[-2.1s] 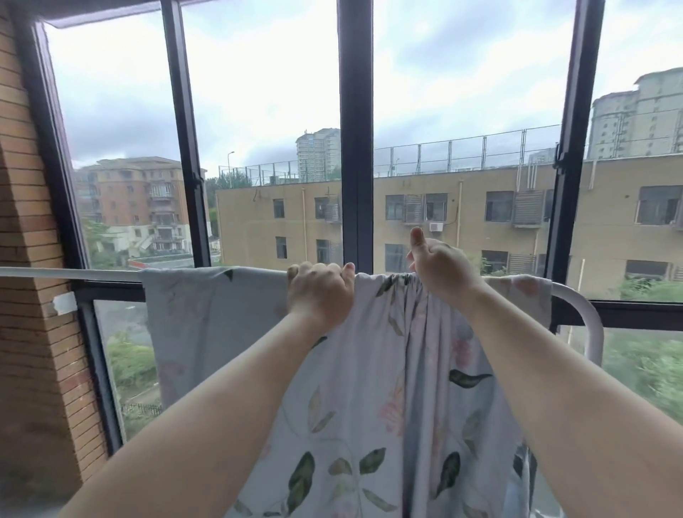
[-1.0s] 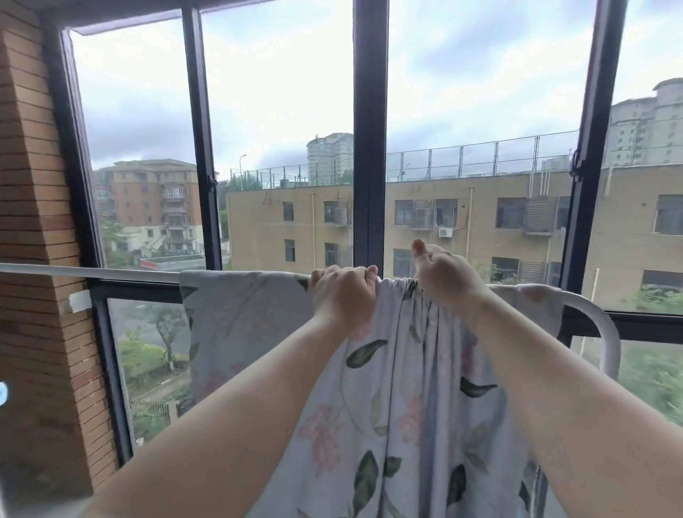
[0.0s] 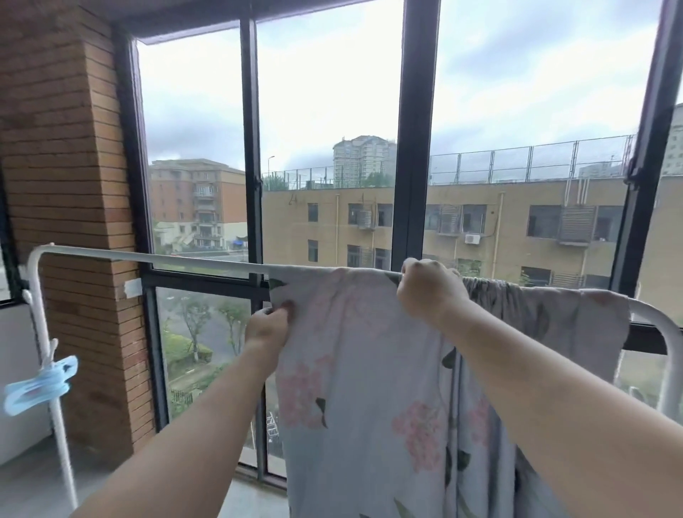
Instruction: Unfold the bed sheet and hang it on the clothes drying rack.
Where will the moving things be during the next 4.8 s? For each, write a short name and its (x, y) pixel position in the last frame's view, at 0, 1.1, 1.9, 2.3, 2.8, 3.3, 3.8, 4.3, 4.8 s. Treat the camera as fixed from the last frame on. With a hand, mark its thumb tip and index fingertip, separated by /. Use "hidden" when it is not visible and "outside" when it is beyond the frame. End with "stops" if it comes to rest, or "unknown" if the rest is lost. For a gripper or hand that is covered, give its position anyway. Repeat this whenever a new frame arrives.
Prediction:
white floral bed sheet: (416, 401) (424, 398) (404, 390) (366, 374) (372, 380) (377, 378) (338, 378) (358, 376) (346, 378)
left hand: (283, 300)/(290, 317) (343, 290)/(348, 300) (245, 269)/(274, 277) (291, 279)/(299, 293) (275, 263)/(295, 272) (219, 249)/(225, 260) (247, 258)/(264, 275) (254, 253)/(266, 251) (230, 247)/(235, 254)
right hand: (412, 277)/(409, 278) (423, 276)/(413, 285) (427, 278)/(429, 268) (338, 270)/(335, 274) (342, 269)/(340, 280) (414, 273)/(412, 280) (302, 265)/(305, 271) (356, 264)/(354, 273) (350, 263)/(367, 261)

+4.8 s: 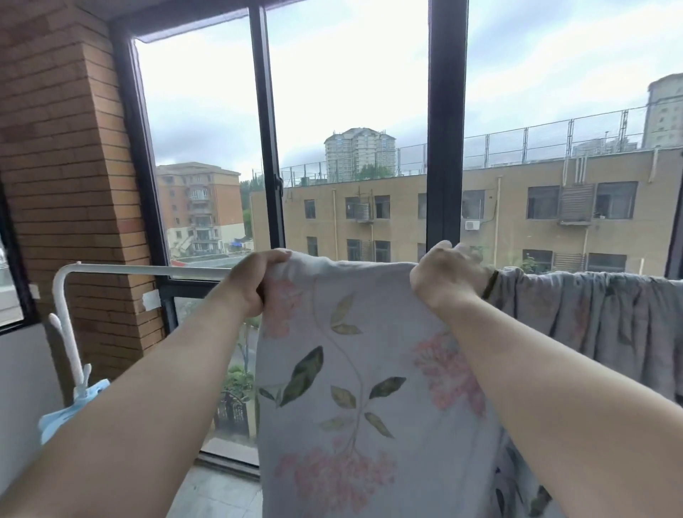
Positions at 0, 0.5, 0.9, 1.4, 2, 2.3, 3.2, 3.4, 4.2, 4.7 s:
white floral bed sheet: (448, 395) (364, 381) (352, 369) (299, 386) (291, 390) (288, 386) (234, 362) (237, 367) (244, 322) (222, 326)
left hand: (295, 255)/(298, 263) (278, 267)/(282, 266) (219, 229)/(216, 231) (205, 263)/(210, 286) (169, 250)/(173, 250) (192, 277)/(187, 282) (133, 244)/(129, 255) (137, 260)/(137, 269) (125, 266)/(134, 276) (100, 242)/(103, 255)
right hand: (433, 265)/(446, 260) (320, 258)/(324, 274) (322, 256)/(334, 277) (265, 258)/(275, 265) (265, 272)/(257, 278) (258, 265)/(260, 278) (203, 269)/(210, 273) (206, 266)/(215, 273) (148, 258)/(150, 260) (151, 260)/(162, 273)

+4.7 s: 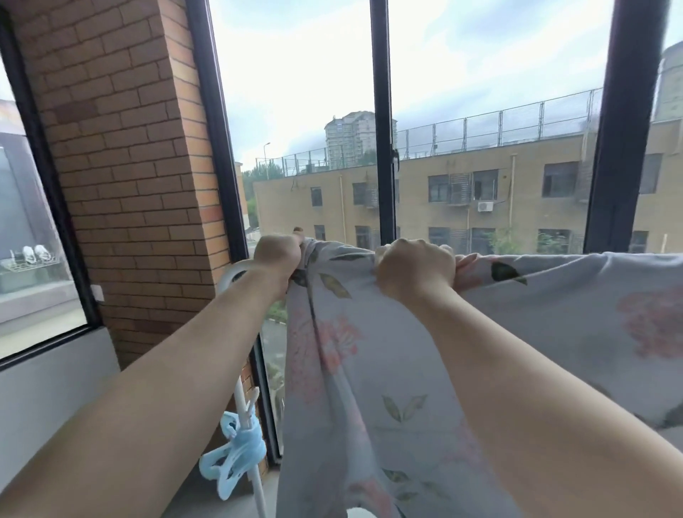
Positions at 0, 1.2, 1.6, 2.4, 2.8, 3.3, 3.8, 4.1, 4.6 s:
white floral bed sheet: (544, 342) (498, 380) (510, 376) (491, 370) (472, 368) (418, 360) (336, 379) (289, 386) (272, 347)
left hand: (301, 227)/(302, 244) (297, 241)/(287, 252) (295, 249)/(296, 256) (252, 246)/(250, 251) (258, 254)/(261, 273) (221, 255)/(219, 259) (242, 279)/(257, 279) (260, 286)/(274, 282) (273, 305)/(292, 305)
right hand: (389, 249)/(392, 265) (346, 256)/(355, 264) (353, 255)/(367, 263) (352, 255)/(361, 265) (331, 259)/(337, 256) (273, 270)/(282, 264) (253, 288)/(270, 287) (257, 284)/(268, 295) (255, 271)/(267, 279)

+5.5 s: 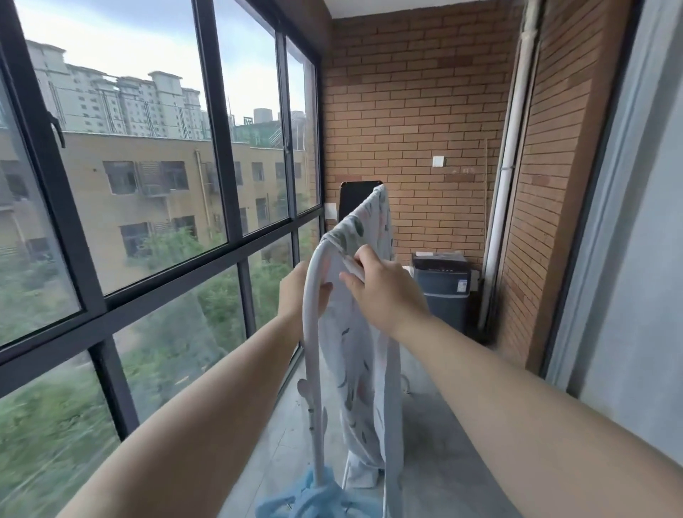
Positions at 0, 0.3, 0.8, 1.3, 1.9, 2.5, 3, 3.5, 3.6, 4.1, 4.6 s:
white floral bed sheet: (361, 352) (363, 348) (339, 356) (358, 361) (355, 369) (346, 372) (355, 365) (377, 335) (388, 326) (410, 284) (394, 264)
left hand: (323, 285)/(318, 282) (280, 295)/(290, 293) (284, 218)/(295, 218) (287, 333)/(298, 342) (295, 252)/(301, 260) (272, 270)/(295, 261) (338, 274)/(353, 282) (338, 254)/(330, 242) (344, 249)/(331, 240) (357, 216)/(334, 228) (348, 213)/(348, 225)
right hand: (343, 271)/(359, 269) (356, 253)/(365, 258) (336, 290)/(347, 271) (355, 284)/(357, 279) (358, 326)/(365, 324) (369, 346)/(376, 359) (367, 357)/(375, 380) (401, 311)/(385, 303) (410, 295)/(393, 290) (423, 238)/(410, 234) (378, 212)/(368, 193)

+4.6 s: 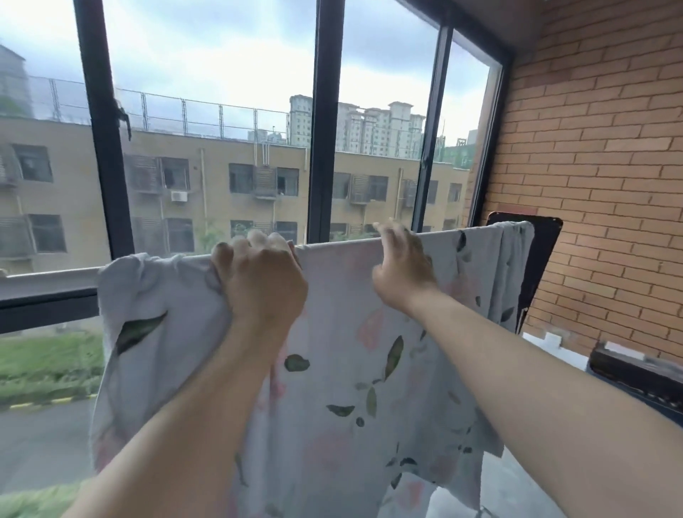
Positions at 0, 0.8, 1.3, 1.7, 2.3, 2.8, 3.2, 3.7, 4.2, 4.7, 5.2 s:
white floral bed sheet: (363, 368) (367, 362) (326, 397) (321, 424) (293, 459) (285, 494) outside outside (353, 427) (417, 340) (444, 319)
left hand: (275, 250)/(267, 270) (282, 472)/(210, 512) outside outside outside outside outside outside outside (488, 395)/(472, 402) (482, 351)/(468, 351)
right hand: (384, 263)/(379, 225) (371, 379)/(389, 347) (358, 448)/(385, 437) (383, 444)/(381, 445) (360, 477)/(375, 472) (351, 511)/outside outside outside (424, 495)/(427, 497) (524, 377)/(526, 385) (496, 329)/(494, 334)

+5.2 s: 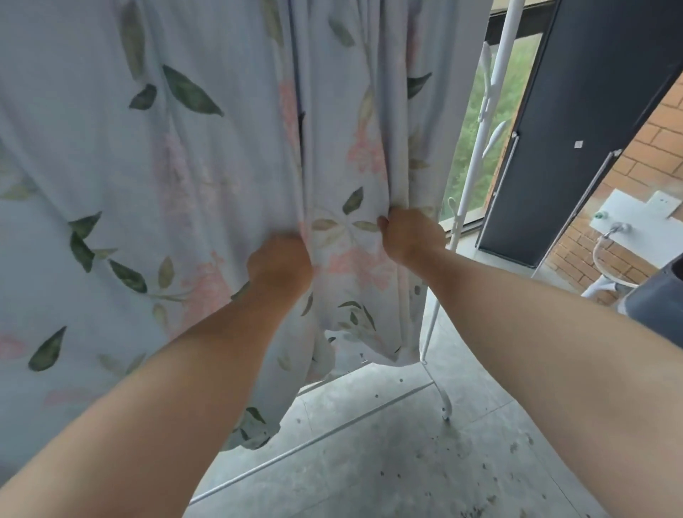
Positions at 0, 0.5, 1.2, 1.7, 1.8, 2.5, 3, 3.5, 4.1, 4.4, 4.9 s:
white floral bed sheet: (219, 203) (271, 250) (263, 250) (271, 199) (274, 198) (353, 170) (438, 174) (438, 174) (438, 174) (438, 174) (288, 203)
left hand: (313, 259)/(295, 254) (273, 298)/(273, 301) (299, 342)/(295, 337) (395, 220)/(379, 241) (375, 228)/(372, 237) (444, 267)/(428, 282) (522, 238)/(513, 245) (483, 196)/(489, 203) (396, 218)/(398, 218) (368, 224)/(370, 225) (326, 236)/(314, 244)
right hand: (379, 215)/(391, 221) (400, 292)/(402, 298) (420, 330)/(412, 324) (445, 187)/(452, 192) (448, 192)/(452, 211) (493, 206)/(492, 220) (538, 191)/(532, 201) (515, 156)/(515, 162) (411, 159)/(415, 164) (368, 165)/(373, 168) (306, 188)/(312, 194)

